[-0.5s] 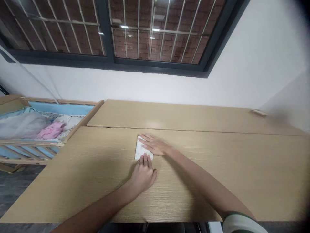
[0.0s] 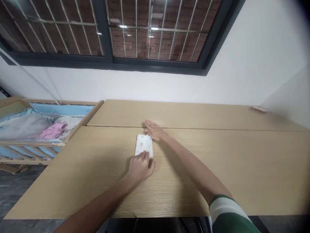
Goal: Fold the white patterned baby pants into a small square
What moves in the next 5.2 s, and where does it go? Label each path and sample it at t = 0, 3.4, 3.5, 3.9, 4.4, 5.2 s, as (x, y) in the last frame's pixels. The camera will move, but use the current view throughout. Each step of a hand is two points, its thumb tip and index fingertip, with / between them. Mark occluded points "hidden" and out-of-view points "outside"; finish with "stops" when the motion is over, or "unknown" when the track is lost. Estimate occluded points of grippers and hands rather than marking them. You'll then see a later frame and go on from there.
white patterned baby pants: (144, 146) (113, 201) (132, 180) (145, 160) (144, 154) (145, 157)
right hand: (145, 130)/(144, 123) (142, 159)/(139, 154) (153, 140)/(152, 135) (159, 134)/(156, 133) (160, 128)/(157, 127) (158, 128)/(157, 128)

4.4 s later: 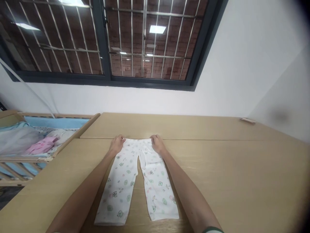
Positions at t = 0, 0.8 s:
left hand: (124, 138)/(124, 139) (139, 150)/(138, 150)

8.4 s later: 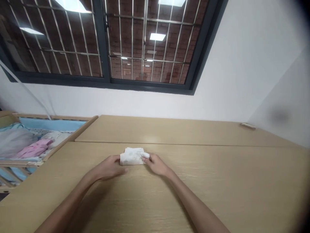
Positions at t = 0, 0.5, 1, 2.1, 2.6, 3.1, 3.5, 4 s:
left hand: (128, 167)/(131, 161) (124, 156)/(122, 150) (139, 161)/(135, 148) (130, 162)/(131, 152) (127, 151)/(130, 152) (127, 160)/(124, 158) (139, 177)/(140, 168) (140, 176)/(136, 163)
right hand: (142, 157)/(139, 159) (144, 153)/(147, 145) (137, 161)/(133, 148) (142, 159)/(137, 152) (136, 139)/(139, 131) (130, 146)/(131, 143) (119, 166)/(112, 158) (132, 153)/(129, 146)

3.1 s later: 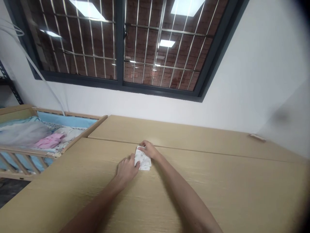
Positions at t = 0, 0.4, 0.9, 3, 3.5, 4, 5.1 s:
white patterned baby pants: (143, 159) (143, 153) (141, 160) outside outside (135, 195) (139, 178)
left hand: (137, 161)/(134, 159) (149, 178)/(149, 169) (149, 177)/(145, 165) unknown
right hand: (139, 148)/(140, 145) (133, 165)/(125, 157) (142, 154)/(138, 147) outside outside (151, 156)/(151, 156) (157, 146)/(154, 144)

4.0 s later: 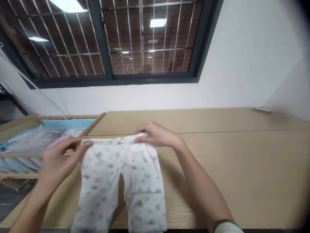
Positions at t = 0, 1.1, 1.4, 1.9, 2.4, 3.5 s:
white patterned baby pants: (121, 175) (140, 164) (139, 163) (138, 164) (126, 165) (121, 164)
right hand: (135, 140)/(136, 140) (153, 134)/(151, 132) (153, 133)/(153, 131) (153, 133)/(153, 131) (139, 127)/(142, 125) (90, 200)/(82, 187)

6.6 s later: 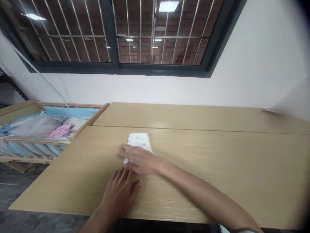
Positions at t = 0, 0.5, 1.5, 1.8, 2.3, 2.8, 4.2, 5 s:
white patterned baby pants: (139, 146) (139, 153) (139, 149) (141, 142) (142, 144) (142, 143) (143, 145) (146, 149)
left hand: (137, 181)/(136, 169) (134, 179)/(133, 166) (125, 161)/(129, 163) (132, 139)/(132, 140) (135, 144)/(133, 137) (146, 152)/(143, 138) (135, 151)/(138, 146) (141, 154)/(140, 146)
right hand: (126, 165)/(119, 152) (131, 148)/(128, 139) (147, 166)/(141, 149) (146, 157)/(143, 146) (150, 142)/(151, 137) (144, 153)/(141, 137) (151, 150)/(149, 144) (153, 141)/(157, 134)

